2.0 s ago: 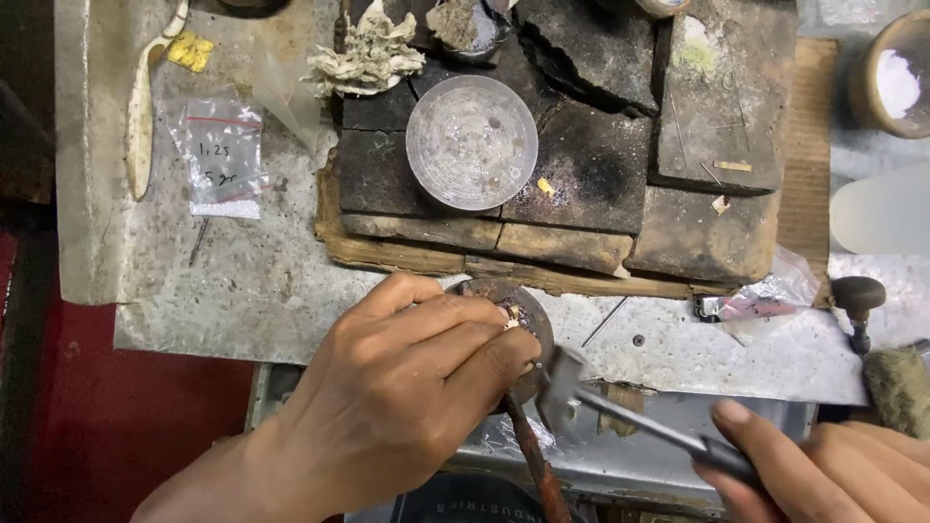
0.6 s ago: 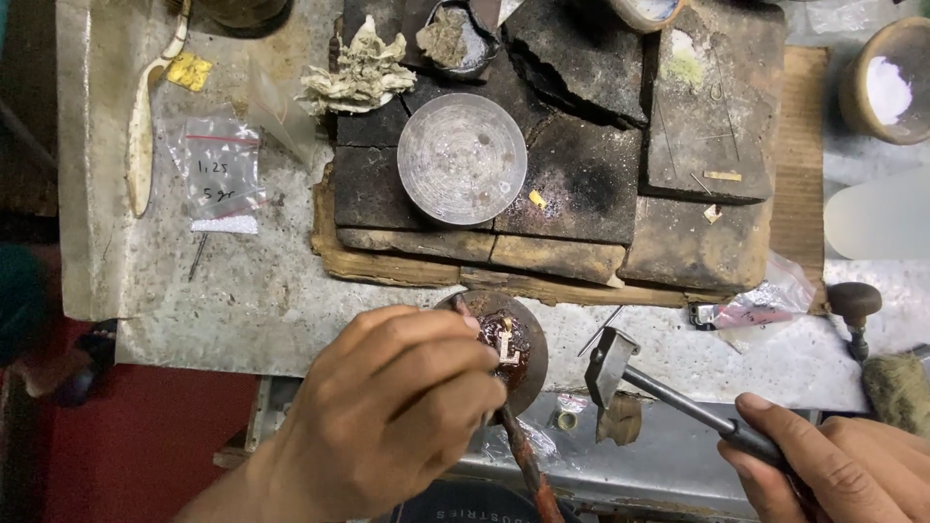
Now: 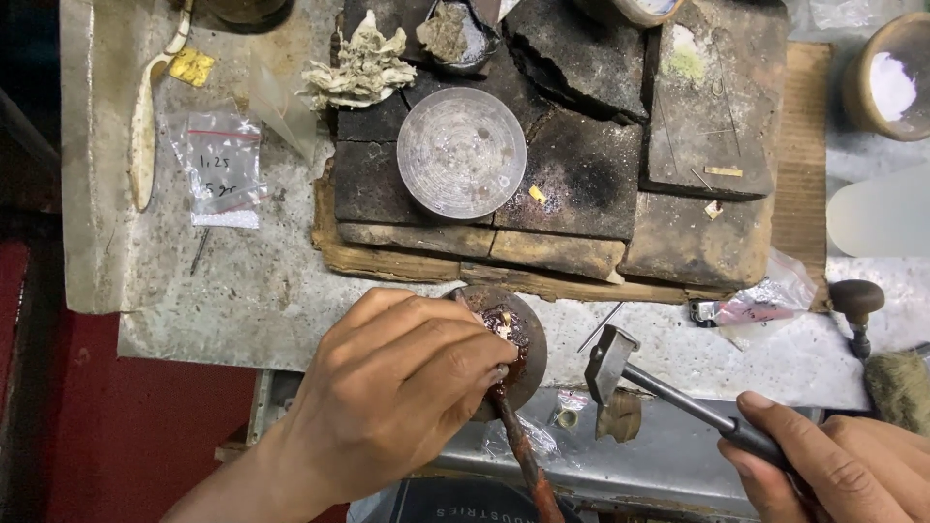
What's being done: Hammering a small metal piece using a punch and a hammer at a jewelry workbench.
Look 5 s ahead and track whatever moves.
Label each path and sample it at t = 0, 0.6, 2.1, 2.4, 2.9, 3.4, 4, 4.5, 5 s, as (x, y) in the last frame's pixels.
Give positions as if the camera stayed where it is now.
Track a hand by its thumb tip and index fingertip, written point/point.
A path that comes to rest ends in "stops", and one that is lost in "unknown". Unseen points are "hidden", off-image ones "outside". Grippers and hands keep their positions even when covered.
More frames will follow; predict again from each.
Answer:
small steel hammer with black grip: (683, 402) (678, 401) (678, 407) (665, 418) (647, 423) (653, 453) (657, 459) (669, 470) (638, 436)
small thin metal punch: (498, 386) (507, 380) (502, 375) (509, 374) (508, 370) (515, 378) (516, 376) (517, 375) hidden
left hand: (488, 357)/(504, 354) (497, 357)/(504, 360) (489, 353)/(502, 357) (495, 353)/(503, 358) (491, 351)/(503, 357) (479, 338)/(499, 369) (481, 337)/(502, 365) (481, 338)/(508, 358) (487, 345)/(504, 364)
right hand: (736, 440)/(751, 388) (732, 440)/(746, 388) (735, 452)/(752, 393) (727, 460)/(741, 395) (710, 462)/(726, 395) (726, 486)/(740, 405) (730, 493)/(742, 417) (747, 507)/(756, 420) (704, 487)/(718, 405)

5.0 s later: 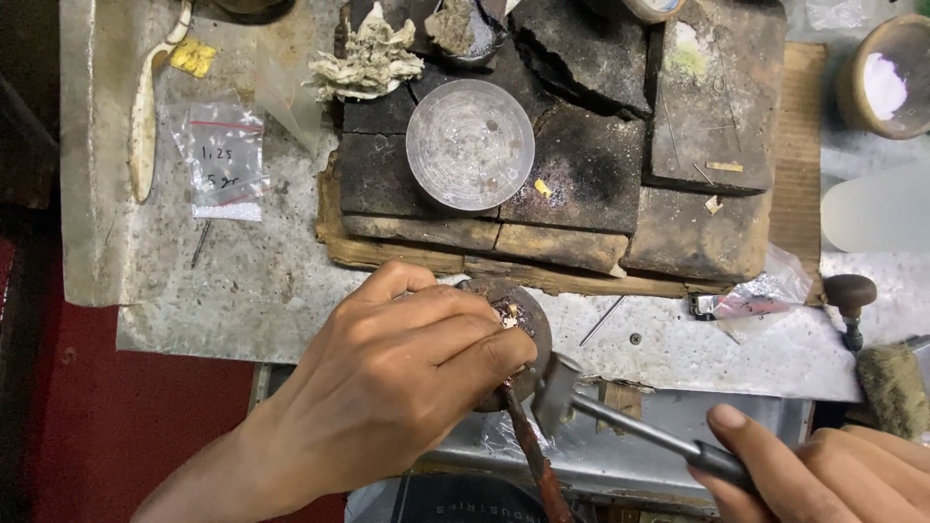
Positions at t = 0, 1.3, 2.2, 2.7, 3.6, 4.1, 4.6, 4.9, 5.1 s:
small steel hammer with black grip: (639, 429) (682, 431) (650, 453) (666, 439) (649, 441) (666, 475) (655, 460) (694, 441) (702, 432)
small thin metal punch: hidden (516, 360) (524, 375) (519, 356) (528, 364) (530, 371) (528, 367) (505, 346) (504, 344)
left hand: (498, 335)/(515, 354) (496, 337)/(512, 346) (502, 342)/(503, 361) (498, 334)/(512, 345) (506, 338)/(517, 353) (504, 336)/(522, 352) (507, 340)/(520, 352) (498, 341)/(509, 336) (502, 344)/(512, 338)
right hand: (704, 478)/(718, 397) (748, 483)/(759, 392) (712, 483)/(731, 413) (737, 485)/(748, 397) (725, 489)/(738, 405) (725, 497)/(752, 421) (730, 498)/(740, 415) (757, 472)/(778, 405) (762, 471)/(786, 401)

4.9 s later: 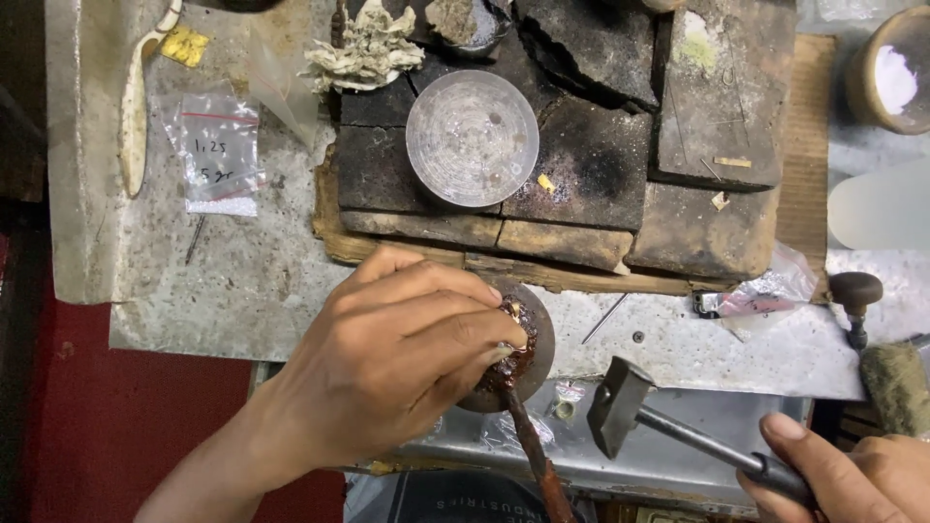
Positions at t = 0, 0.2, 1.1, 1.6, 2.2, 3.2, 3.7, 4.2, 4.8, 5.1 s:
small steel hammer with black grip: (695, 439) (703, 430) (701, 421) (660, 431) (632, 414) (709, 418) (727, 392) (732, 400) (722, 402) (681, 415)
small thin metal punch: (507, 347) (507, 345) (517, 352) (530, 359) hidden hidden (504, 349) (514, 352) (514, 352) (524, 358)
left hand: (500, 342)/(511, 337) (505, 345)/(514, 338) (510, 342)/(517, 343) (505, 341)/(518, 345) (519, 349)/(523, 343) (487, 372)/(504, 368) (499, 347)/(515, 338) (502, 342)/(514, 337) (503, 339)/(512, 338) (511, 350)/(520, 342)
right hand: (758, 470)/(780, 403) (763, 469)/(788, 399) (762, 471)/(781, 395) (737, 478)/(751, 391) (696, 455)/(715, 389) (773, 470)/(782, 386) (781, 447)/(791, 382) (787, 450)/(797, 394) (778, 453)/(789, 389) (756, 470)/(767, 381)

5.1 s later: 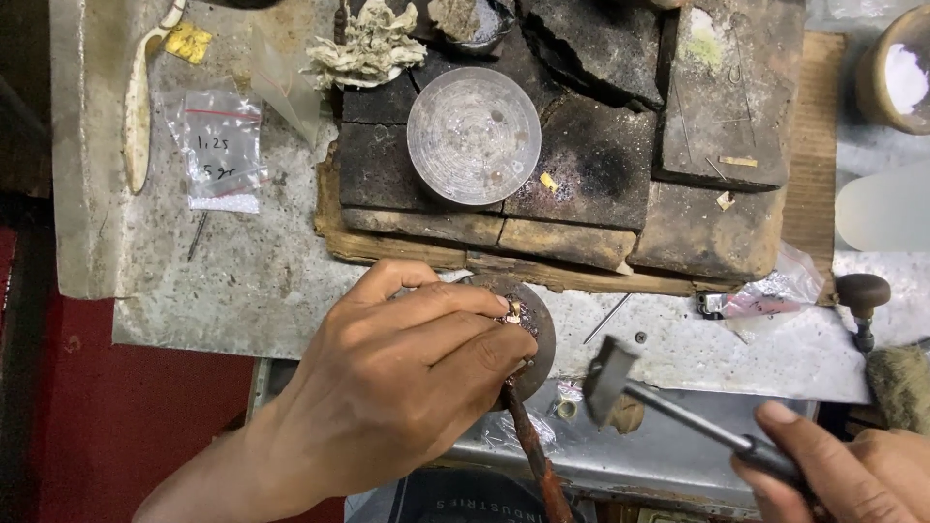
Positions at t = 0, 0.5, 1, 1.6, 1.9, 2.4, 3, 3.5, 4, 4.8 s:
small steel hammer with black grip: (684, 418) (658, 449) (632, 414) (717, 426) (757, 406) (743, 407) (706, 422) (636, 427) (639, 435) (760, 422)
small thin metal punch: (526, 360) (530, 365) (519, 355) (507, 344) (510, 351) (515, 355) (526, 363) hidden hidden (499, 340)
left hand: (513, 353)/(522, 344) (505, 346)/(520, 352) (527, 350)/(528, 345) (500, 347)/(514, 340) (507, 342)/(518, 338) (504, 345)/(514, 341) (513, 349)/(520, 346) (520, 345)/(520, 350) (523, 350)/(511, 359) (497, 340)/(513, 338)
right hand: (761, 476)/(773, 386) (731, 485)/(745, 411) (697, 462)/(715, 396) (777, 478)/(793, 399) (810, 455)/(820, 403) (799, 462)/(808, 399) (769, 476)/(788, 398) (696, 465)/(715, 402) (705, 479)/(715, 400) (798, 479)/(828, 404)

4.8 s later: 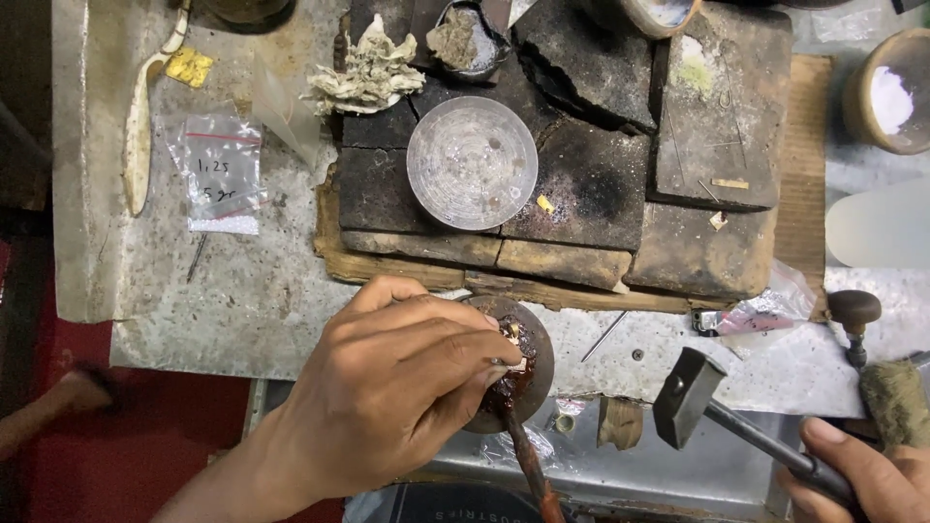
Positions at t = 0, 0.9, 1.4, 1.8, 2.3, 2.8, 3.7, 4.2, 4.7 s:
small steel hammer with black grip: (756, 434) (745, 433) (694, 442) (689, 462) (584, 505) (718, 403) (834, 364) (855, 380) (865, 390)
small thin metal punch: (497, 363) (515, 374) (527, 383) (518, 375) (470, 334) (477, 339) (490, 348) (500, 350) (513, 358)
red lac-tipped stick with embedded metal piece: (523, 447) (523, 447) (523, 447) (523, 447) (526, 451) (605, 384) (620, 345) stops
left hand: (496, 364)/(511, 361) (505, 368)/(516, 364) (515, 359)/(518, 373) (501, 368)/(513, 368) (465, 337)/(484, 327) (450, 384)/(457, 363) (486, 354)/(505, 343) (493, 356)/(510, 342) (502, 357)/(515, 354)
right hand: (795, 492)/(822, 416) (796, 482)/(811, 419) (756, 479)/(775, 416) (728, 505)/(732, 464) (569, 518)/(603, 520) (689, 405)/(722, 373) (849, 397)/(822, 401) (861, 410)/(846, 416) (878, 422)/(847, 429)

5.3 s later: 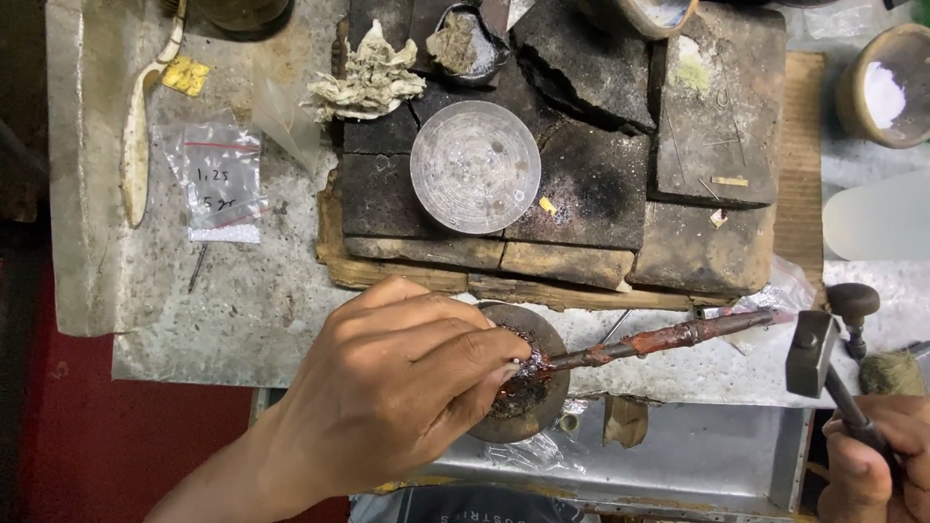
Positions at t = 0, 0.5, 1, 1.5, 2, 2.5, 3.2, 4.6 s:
small steel hammer with black grip: (841, 398) (799, 425) (644, 439) (623, 420) (665, 420) (655, 412) (650, 446) (795, 318)
small thin metal punch: (516, 362) (516, 366) (527, 380) (523, 374) (519, 369) (516, 371) (529, 379) hidden
left hand: (506, 364)/(516, 356) (503, 359)/(515, 353) (511, 360)/(519, 358) (512, 360)/(513, 362) (506, 360)/(514, 357) (503, 357)/(511, 351) (518, 364)/(522, 357) (467, 453)/(462, 442)
right hand: (860, 429)/(839, 428) (817, 449)/(817, 438) (708, 475)/(721, 401) (703, 476)/(716, 400) (746, 460)/(745, 395) (729, 465)/(735, 395) (713, 474)/(721, 405) (746, 346)/(787, 348)

